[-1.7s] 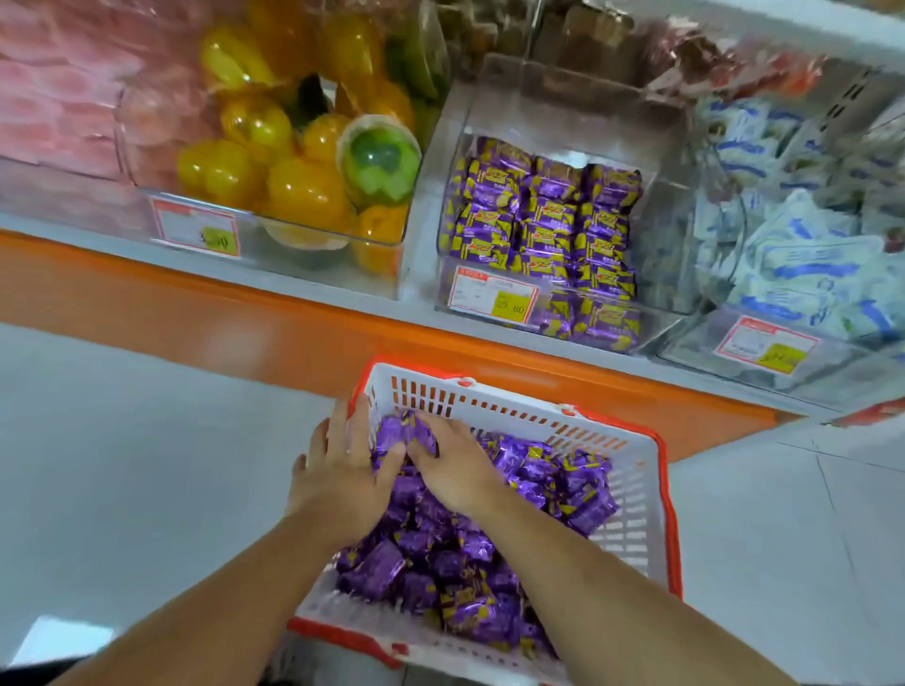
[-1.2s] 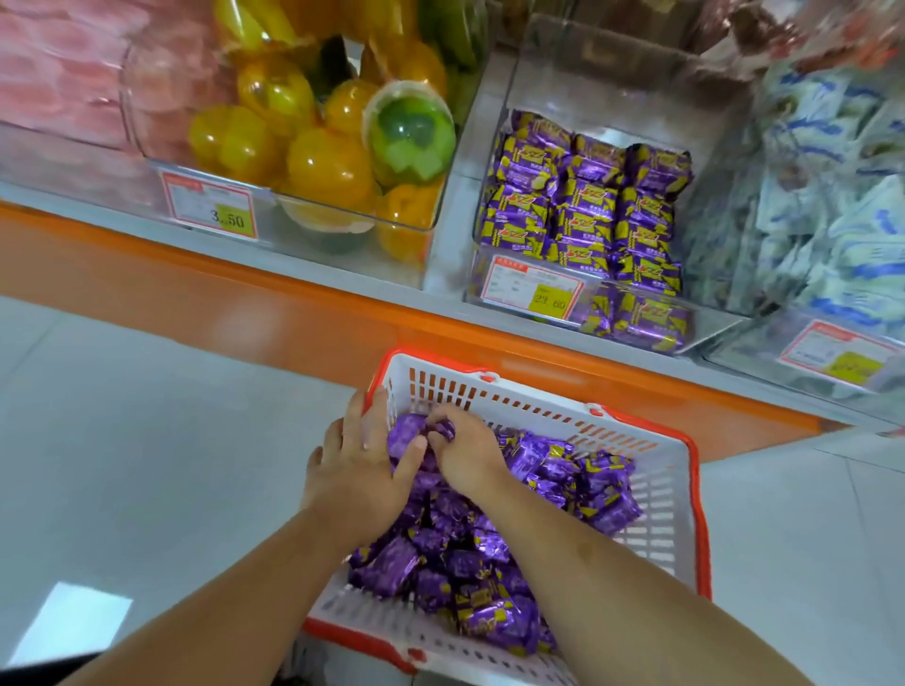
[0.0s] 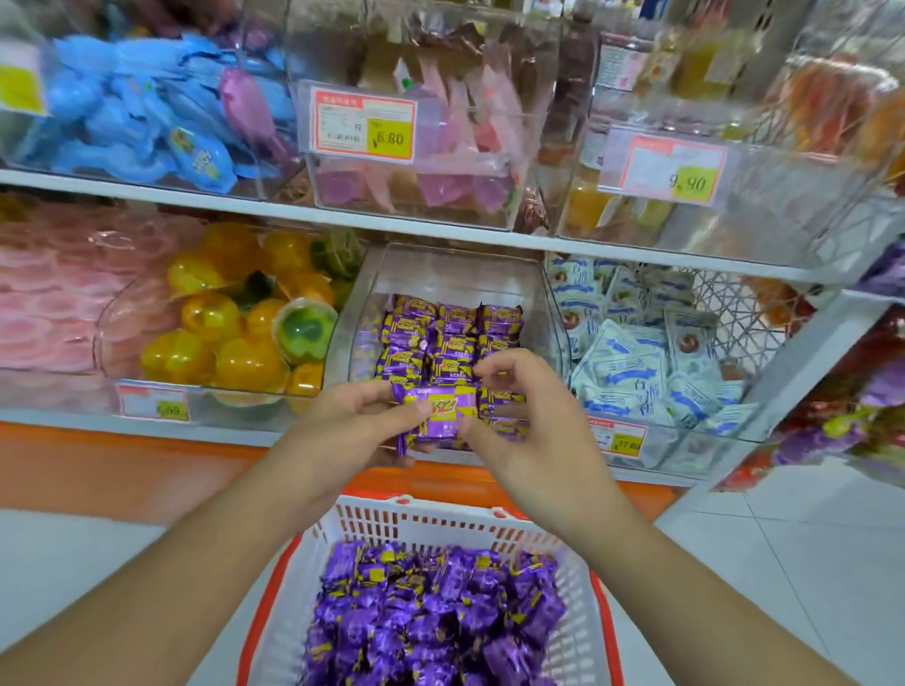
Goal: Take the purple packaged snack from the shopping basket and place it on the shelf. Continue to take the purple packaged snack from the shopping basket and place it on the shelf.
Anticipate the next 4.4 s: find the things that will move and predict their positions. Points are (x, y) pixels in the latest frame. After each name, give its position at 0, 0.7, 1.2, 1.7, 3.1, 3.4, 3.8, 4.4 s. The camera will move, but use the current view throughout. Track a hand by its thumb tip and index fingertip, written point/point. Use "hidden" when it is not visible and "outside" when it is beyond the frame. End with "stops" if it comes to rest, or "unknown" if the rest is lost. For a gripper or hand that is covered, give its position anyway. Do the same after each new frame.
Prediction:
purple and yellow snack packet: (441, 413) (464, 342) (453, 340) stops
purple and yellow snack packet: hidden hidden hidden hidden (446, 573) (427, 548) (451, 475) (459, 440)
left hand: (430, 406)/(433, 402) (383, 351)/(371, 305) (379, 358)/(376, 313) (377, 353)/(373, 307) (360, 585)/(315, 541) (392, 548)/(370, 530) (458, 510)/(453, 451) (471, 464)/(463, 407)
right hand: (462, 421)/(472, 384) (462, 355)/(468, 333) (448, 351)/(449, 334) (434, 351)/(450, 322) (440, 583)/(449, 574) (437, 557)/(432, 529) (470, 504)/(471, 438) (506, 387)/(503, 379)

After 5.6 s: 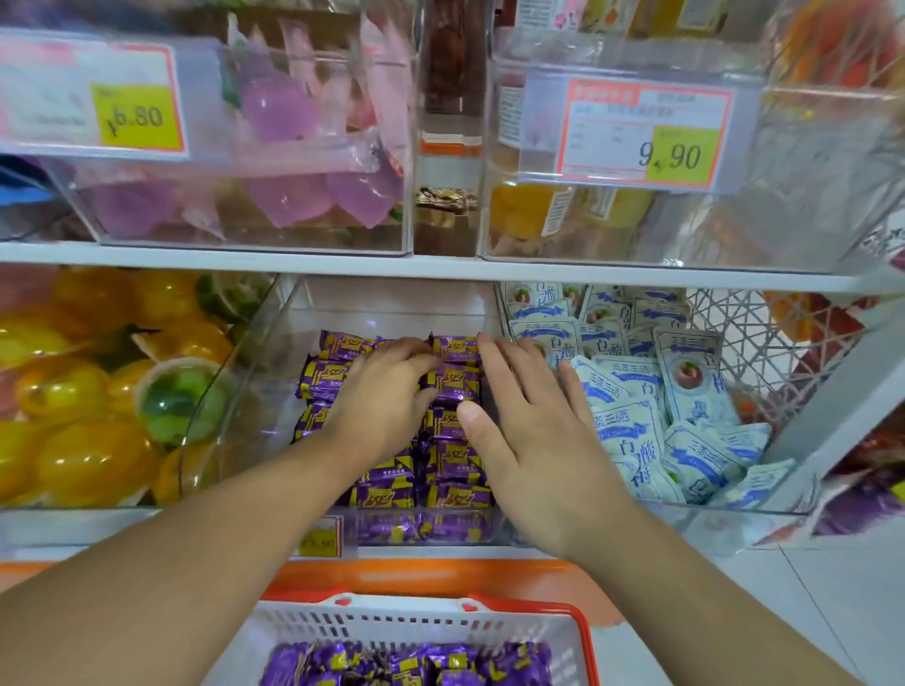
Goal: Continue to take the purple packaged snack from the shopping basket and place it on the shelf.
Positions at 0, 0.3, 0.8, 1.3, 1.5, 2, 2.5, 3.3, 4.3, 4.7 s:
purple and yellow snack packet: hidden hidden hidden hidden hidden outside outside (315, 575) (459, 418) (461, 414)
left hand: (435, 384)/(444, 355) (437, 381)/(444, 374) (436, 393)/(441, 359) (272, 662)/(295, 617) outside outside/(230, 662) outside/(245, 658) (293, 642)/(284, 509) (455, 414)/(453, 390) (459, 405)/(463, 376)
right hand: (473, 401)/(484, 334) (472, 401)/(482, 336) (470, 405)/(484, 338) (380, 604)/(389, 544) outside/(390, 666) outside outside (348, 670)/(331, 551) (478, 439)/(495, 343) (475, 440)/(492, 343)

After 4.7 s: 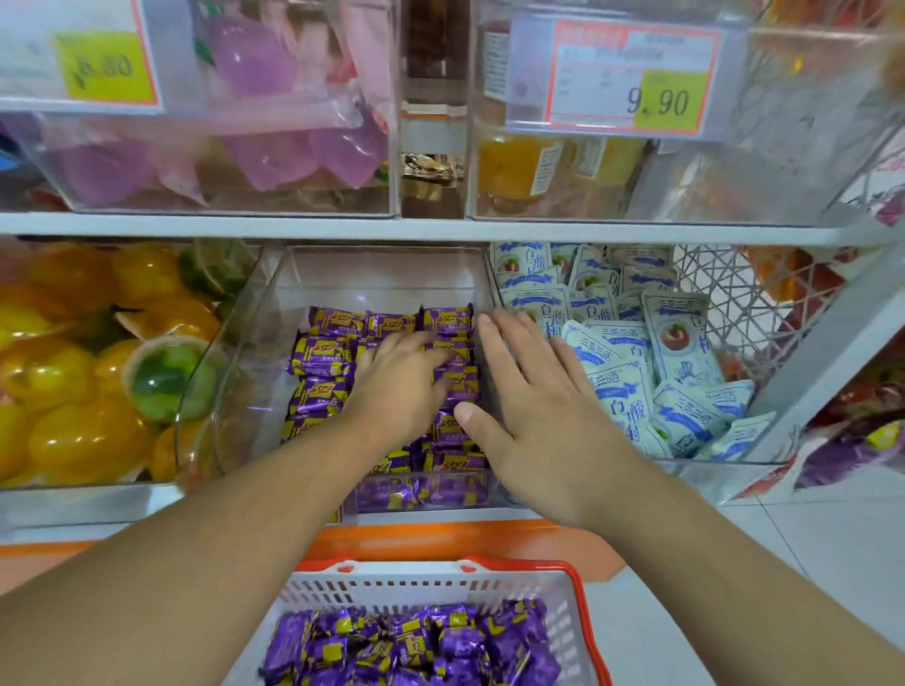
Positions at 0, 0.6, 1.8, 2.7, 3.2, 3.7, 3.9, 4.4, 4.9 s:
purple and yellow snack packet: hidden hidden outside (347, 550) (383, 389) (380, 391) (377, 395) (378, 394) (370, 403)
left hand: (452, 375)/(455, 347) (382, 445)/(401, 413) outside/(235, 639) (283, 530)/(311, 539) (231, 405)/(211, 346) (248, 431)/(189, 350) (243, 429)/(160, 347) (241, 430)/(167, 346) (263, 620)/(260, 544)
right hand: (469, 403)/(483, 310) (459, 436)/(470, 368) outside (372, 614)/(324, 521) (384, 421)/(379, 366) (361, 401)/(364, 339) (370, 386)/(371, 334) (370, 379)/(375, 324) (383, 648)/(383, 635)

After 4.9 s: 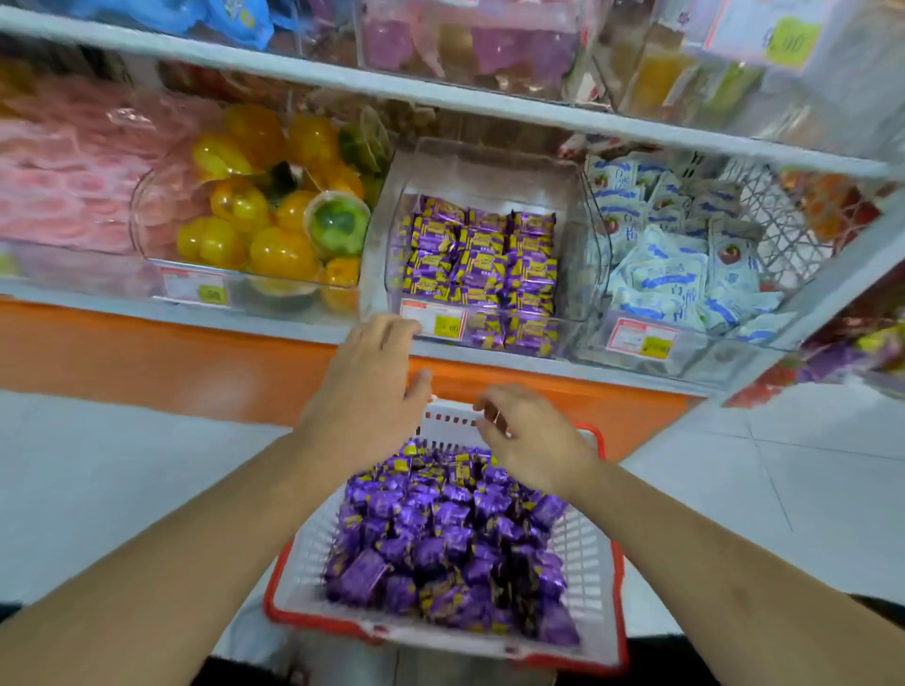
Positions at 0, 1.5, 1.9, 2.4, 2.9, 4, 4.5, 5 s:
purple and yellow snack packet: hidden (474, 351) (478, 313) (462, 245) (433, 250) stops
purple and yellow snack packet: hidden hidden hidden hidden hidden (446, 593) (440, 586) (436, 503)
left hand: (423, 370)/(418, 329) (460, 336)/(468, 346) (452, 324)/(459, 308) (409, 240)/(400, 187) (410, 244)/(384, 178) (401, 336)/(398, 305) (384, 485)/(338, 428) (390, 453)/(365, 422)
right hand: (481, 418)/(479, 414) (506, 375)/(503, 348) (507, 342)/(507, 297) (464, 264)/(479, 231) (431, 260)/(440, 235) (490, 337)/(487, 348) (442, 603)/(431, 564) (442, 533)/(427, 476)

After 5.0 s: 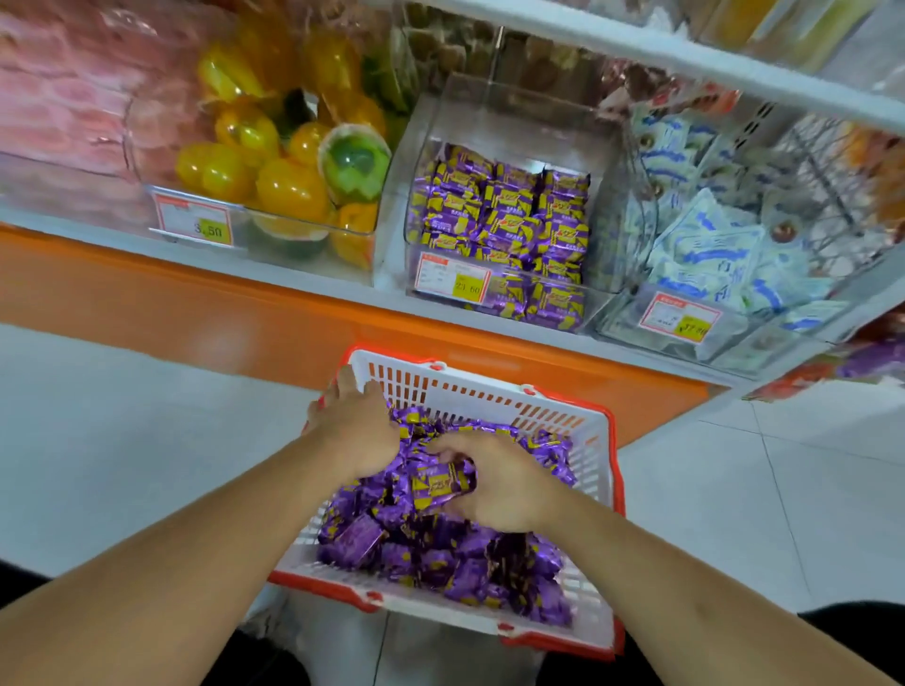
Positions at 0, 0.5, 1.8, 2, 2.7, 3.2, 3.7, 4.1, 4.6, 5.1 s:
purple and yellow snack packet: (441, 481) (531, 330) (577, 264) (576, 264) (560, 269) stops
purple and yellow snack packet: hidden hidden hidden hidden hidden (444, 501) (397, 520) (441, 429) (502, 273) (513, 239)
left hand: (393, 424)/(368, 391) (522, 343)/(522, 333) (582, 265)/(576, 252) (578, 254)/(572, 245) (515, 288)/(521, 285) (380, 441)/(340, 382) (400, 442)/(355, 388) (406, 372)/(378, 403) (485, 279)/(479, 274) (511, 241)/(487, 229)
right hand: (443, 511)/(431, 452) (552, 341)/(525, 236) (635, 242)/(658, 176) (635, 242)/(658, 176) (630, 258)/(625, 239) (438, 512)/(430, 482) (404, 529)/(397, 517) (442, 442)/(433, 421) (573, 306)/(532, 274) (516, 275)/(529, 216)

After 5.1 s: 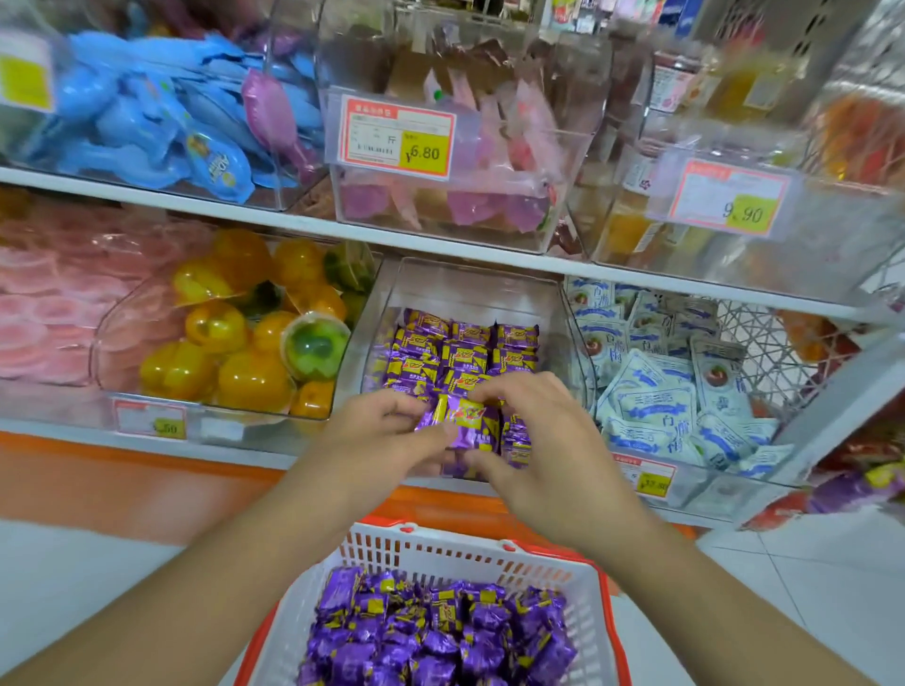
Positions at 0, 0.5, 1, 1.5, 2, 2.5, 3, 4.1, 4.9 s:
purple and yellow snack packet: outside outside outside outside outside outside outside (492, 452) (434, 434)
left hand: (459, 427)/(437, 410) (391, 394)/(382, 351) (394, 395)/(383, 346) (394, 395)/(383, 342) (365, 506)/(368, 473) (331, 633)/(293, 556) (337, 598)/(305, 551) (465, 428)/(462, 438) (417, 404)/(413, 401)
right hand: (467, 457)/(473, 401) (462, 433)/(466, 393) (460, 430)/(456, 385) (463, 425)/(456, 376) (444, 521)/(432, 520) outside outside (503, 402)/(470, 416) (443, 468)/(460, 423)

